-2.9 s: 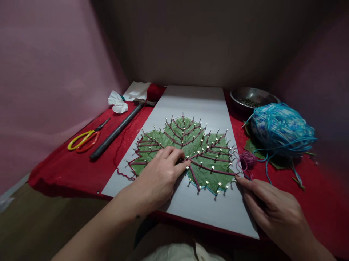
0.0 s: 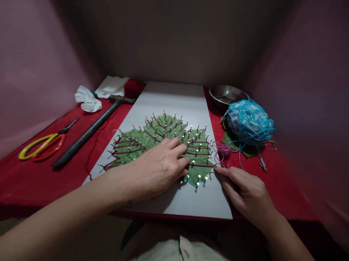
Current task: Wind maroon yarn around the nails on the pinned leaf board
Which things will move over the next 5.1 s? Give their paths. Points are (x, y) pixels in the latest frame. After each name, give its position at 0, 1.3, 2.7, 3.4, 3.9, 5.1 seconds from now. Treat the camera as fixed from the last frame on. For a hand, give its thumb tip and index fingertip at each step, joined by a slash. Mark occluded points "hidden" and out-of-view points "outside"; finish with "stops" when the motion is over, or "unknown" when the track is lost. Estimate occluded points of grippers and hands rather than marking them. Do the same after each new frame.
maroon-pink yarn strand: (213, 167) (219, 169) (226, 176) (224, 161) (222, 139) (214, 166)
left hand: (189, 169)/(185, 167) (202, 189)/(202, 167) (222, 183)/(219, 179) (214, 174)/(208, 178) (193, 163)/(186, 169) (191, 159)/(184, 164)
right hand: (224, 180)/(216, 172) (227, 176)/(223, 174) (235, 189)/(230, 187) (238, 156)/(232, 156) (235, 134)/(229, 135) (221, 176)/(220, 181)

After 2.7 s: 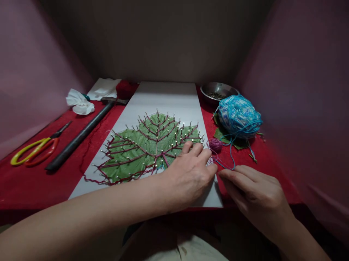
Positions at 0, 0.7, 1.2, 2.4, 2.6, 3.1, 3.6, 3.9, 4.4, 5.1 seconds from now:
maroon-pink yarn strand: (215, 168) (212, 154) (212, 134) (205, 159) (208, 160) (186, 151) (188, 153) (193, 160) (198, 169) (200, 168)
left hand: (212, 174)/(210, 171) (204, 166)/(198, 171) (185, 158)/(178, 165) (183, 154)/(176, 160) (183, 155)/(176, 160) (181, 154)/(180, 161) (183, 153)/(180, 158) (184, 150)/(181, 155) (184, 152)/(183, 155) (186, 155)/(185, 160)
right hand: (223, 179)/(219, 178) (225, 148)/(219, 149) (224, 128)/(219, 130) (212, 168)/(211, 173) (217, 167)/(210, 164) (187, 153)/(186, 156) (194, 155)/(191, 158) (202, 163)/(200, 167) (208, 174)/(207, 181) (208, 175)/(205, 177)

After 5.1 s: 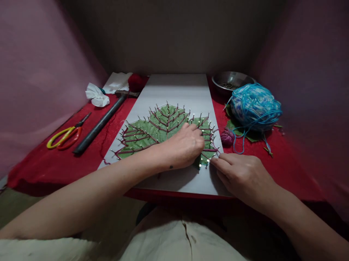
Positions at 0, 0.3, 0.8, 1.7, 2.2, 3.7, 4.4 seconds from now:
maroon-pink yarn strand: (209, 158) (215, 154) (219, 150) (199, 125) (199, 127) (177, 133) (166, 136)
left hand: (196, 145)/(194, 150) (194, 146)/(191, 149) (199, 152)/(198, 155) (181, 142)/(182, 151) (178, 142)/(179, 146) (173, 138)/(172, 144) (162, 137)/(165, 140)
right hand: (218, 164)/(214, 167) (228, 162)/(220, 162) (236, 153)/(228, 153) (208, 117)/(204, 121) (215, 116)/(210, 119) (180, 132)/(180, 135) (172, 134)/(171, 138)

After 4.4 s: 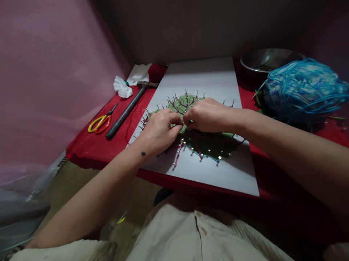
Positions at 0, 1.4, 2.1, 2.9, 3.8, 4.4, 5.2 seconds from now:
maroon-pink yarn strand: (183, 124) (190, 133) (196, 128) (202, 123) (200, 127) (202, 127) (208, 124)
left hand: (179, 124)/(182, 128) (181, 128)/(186, 131) (190, 129)/(188, 135) (192, 128)/(190, 134) (193, 129)/(190, 133) (197, 130)/(199, 132) (193, 129)/(197, 133)
right hand: (190, 122)/(188, 127) (202, 129)/(198, 137) (204, 126)/(198, 134) (210, 121)/(212, 125) (207, 127)/(209, 133) (213, 129)/(206, 132) (215, 119)/(212, 126)

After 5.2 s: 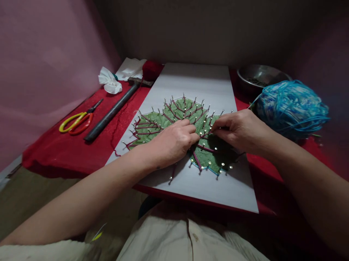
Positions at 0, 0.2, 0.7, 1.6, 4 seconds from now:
maroon-pink yarn strand: (207, 133) (208, 134) (209, 130) (204, 136) (213, 141)
left hand: (193, 138)/(196, 142) (196, 138)/(196, 142) (196, 138)/(204, 137) (194, 139)/(201, 134) (199, 134)/(198, 137)
right hand: (216, 129)/(211, 135) (216, 129)/(211, 134) (217, 128)/(212, 132) (214, 138)/(207, 141) (228, 140)/(222, 149)

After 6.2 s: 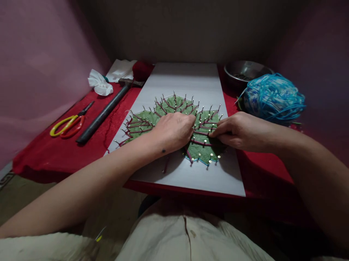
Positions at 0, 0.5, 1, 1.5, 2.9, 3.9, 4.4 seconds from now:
maroon-pink yarn strand: (205, 134) (209, 135) (225, 128) (231, 117) (228, 129) (223, 134) (222, 135)
left hand: (190, 129)/(188, 129) (199, 136)/(201, 141) (203, 138)/(198, 142) (201, 138)/(198, 142) (204, 138)/(199, 142) (203, 138)/(199, 141) (201, 134)/(203, 137)
right hand: (222, 136)/(214, 142) (225, 138)/(214, 144) (234, 127)/(228, 130) (239, 115)/(235, 126) (234, 124)/(230, 129) (241, 139)/(226, 135) (241, 140)/(225, 137)

